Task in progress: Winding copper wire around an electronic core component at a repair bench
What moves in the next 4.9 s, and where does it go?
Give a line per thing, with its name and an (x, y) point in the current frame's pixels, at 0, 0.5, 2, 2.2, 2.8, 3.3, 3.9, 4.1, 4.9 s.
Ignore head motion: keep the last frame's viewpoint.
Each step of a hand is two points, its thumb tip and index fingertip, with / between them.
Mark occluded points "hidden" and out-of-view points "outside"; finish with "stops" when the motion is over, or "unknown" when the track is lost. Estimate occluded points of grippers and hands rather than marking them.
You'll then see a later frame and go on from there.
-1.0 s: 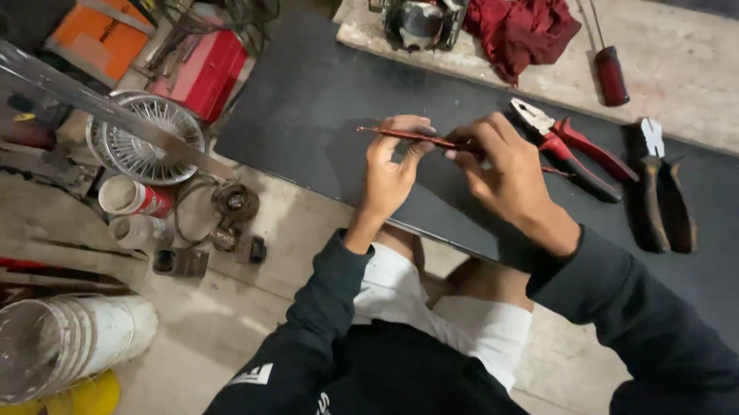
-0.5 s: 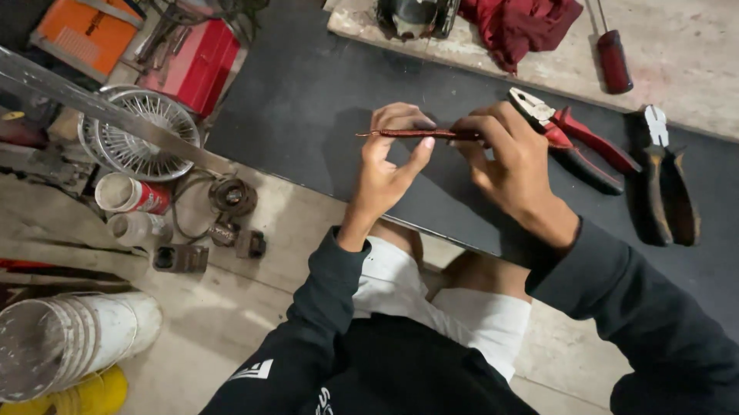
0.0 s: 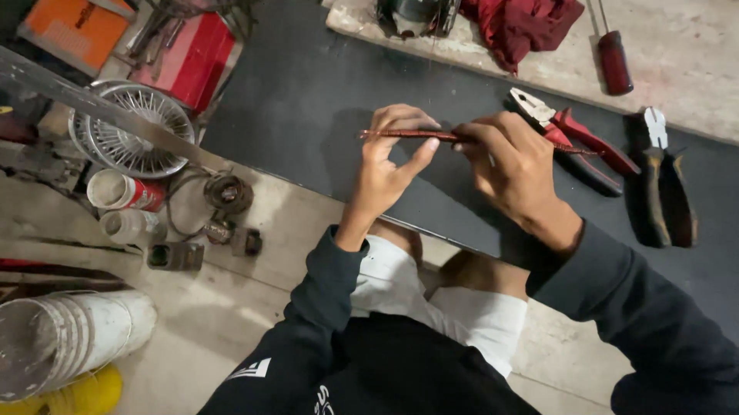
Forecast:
twisted copper wire bundle: (464, 138) (450, 132) (446, 118) (448, 116) outside outside outside outside outside
left hand: (436, 143)/(436, 126) (426, 134)/(431, 119) (416, 122)/(416, 113) (418, 119)/(417, 108) outside outside outside outside outside
right hand: (458, 138)/(457, 132) (457, 135)/(452, 131) (447, 120)/(449, 117) (448, 117)/(459, 118) outside outside outside outside outside

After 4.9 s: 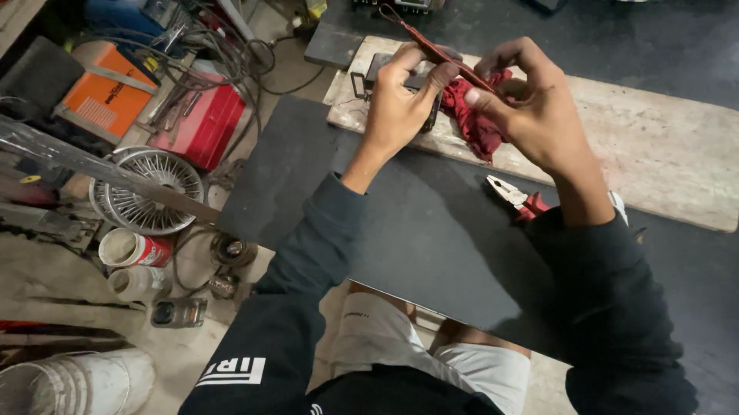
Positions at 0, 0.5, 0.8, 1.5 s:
right hand: (467, 94)/(489, 77) (484, 83)/(484, 83) (483, 71)/(475, 103) (485, 70)/(496, 104)

